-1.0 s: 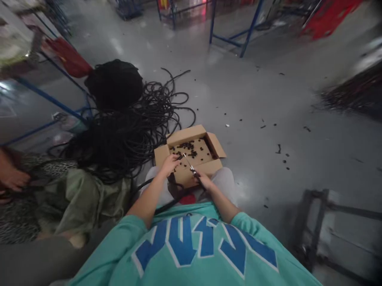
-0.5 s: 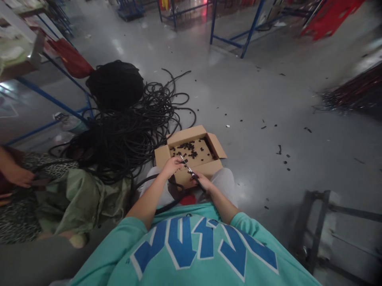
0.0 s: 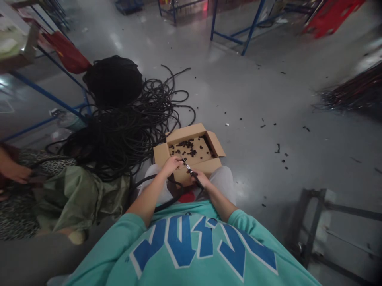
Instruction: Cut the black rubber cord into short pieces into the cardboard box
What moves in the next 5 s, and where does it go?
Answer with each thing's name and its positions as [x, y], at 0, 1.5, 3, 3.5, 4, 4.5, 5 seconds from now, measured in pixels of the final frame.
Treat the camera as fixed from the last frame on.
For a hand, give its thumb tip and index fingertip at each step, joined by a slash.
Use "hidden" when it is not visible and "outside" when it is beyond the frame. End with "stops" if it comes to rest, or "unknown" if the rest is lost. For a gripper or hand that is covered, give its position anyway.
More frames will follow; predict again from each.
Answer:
long black rubber cord: [145, 179] [146, 176] [144, 182] [144, 184] [145, 184] [145, 178] [144, 170]

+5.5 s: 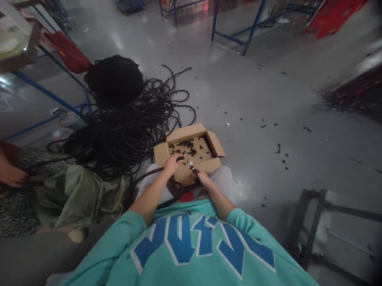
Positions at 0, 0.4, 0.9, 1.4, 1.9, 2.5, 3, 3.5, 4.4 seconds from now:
long black rubber cord: [146, 174] [145, 180] [145, 177] [146, 175] [145, 172] [145, 171] [144, 185] [145, 178] [145, 174]

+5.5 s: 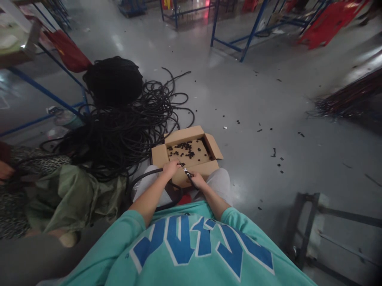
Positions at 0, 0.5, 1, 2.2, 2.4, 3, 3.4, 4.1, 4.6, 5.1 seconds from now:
long black rubber cord: [143, 175] [143, 172] [141, 181] [143, 181] [143, 181] [144, 177] [143, 178] [143, 175] [142, 183] [143, 181]

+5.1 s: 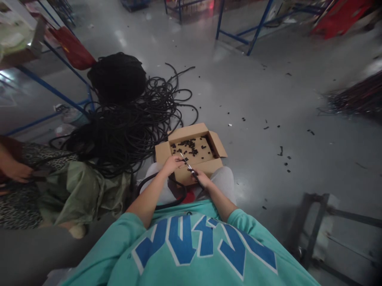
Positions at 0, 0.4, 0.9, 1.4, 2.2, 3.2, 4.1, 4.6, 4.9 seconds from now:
long black rubber cord: [146, 179] [147, 178] [146, 175] [147, 175] [147, 177] [146, 178] [146, 173] stops

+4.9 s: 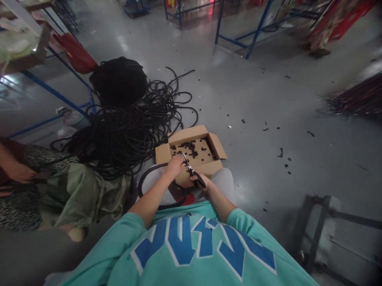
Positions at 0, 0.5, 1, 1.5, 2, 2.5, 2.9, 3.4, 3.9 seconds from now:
long black rubber cord: [146, 172] [147, 173] [145, 182] [145, 180] [146, 179] [146, 177] [146, 178] [146, 182] [146, 181]
left hand: [185, 164]/[187, 163] [180, 163]/[182, 160] [181, 159]/[179, 158] [182, 164]/[182, 162] [182, 162]/[182, 161] [183, 164]/[184, 164] [182, 163]/[183, 161] [179, 159]/[179, 156] [184, 163]/[183, 163]

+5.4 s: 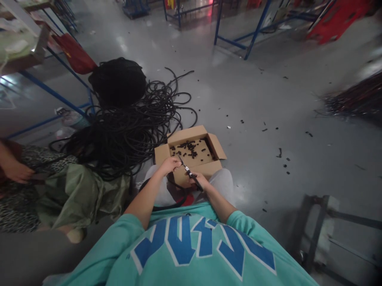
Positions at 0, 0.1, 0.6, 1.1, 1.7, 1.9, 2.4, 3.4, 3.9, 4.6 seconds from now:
long black rubber cord: [144, 183] [144, 182] [144, 185] [145, 184] [145, 184] [145, 185] [158, 207] [146, 183] [159, 207] [159, 208]

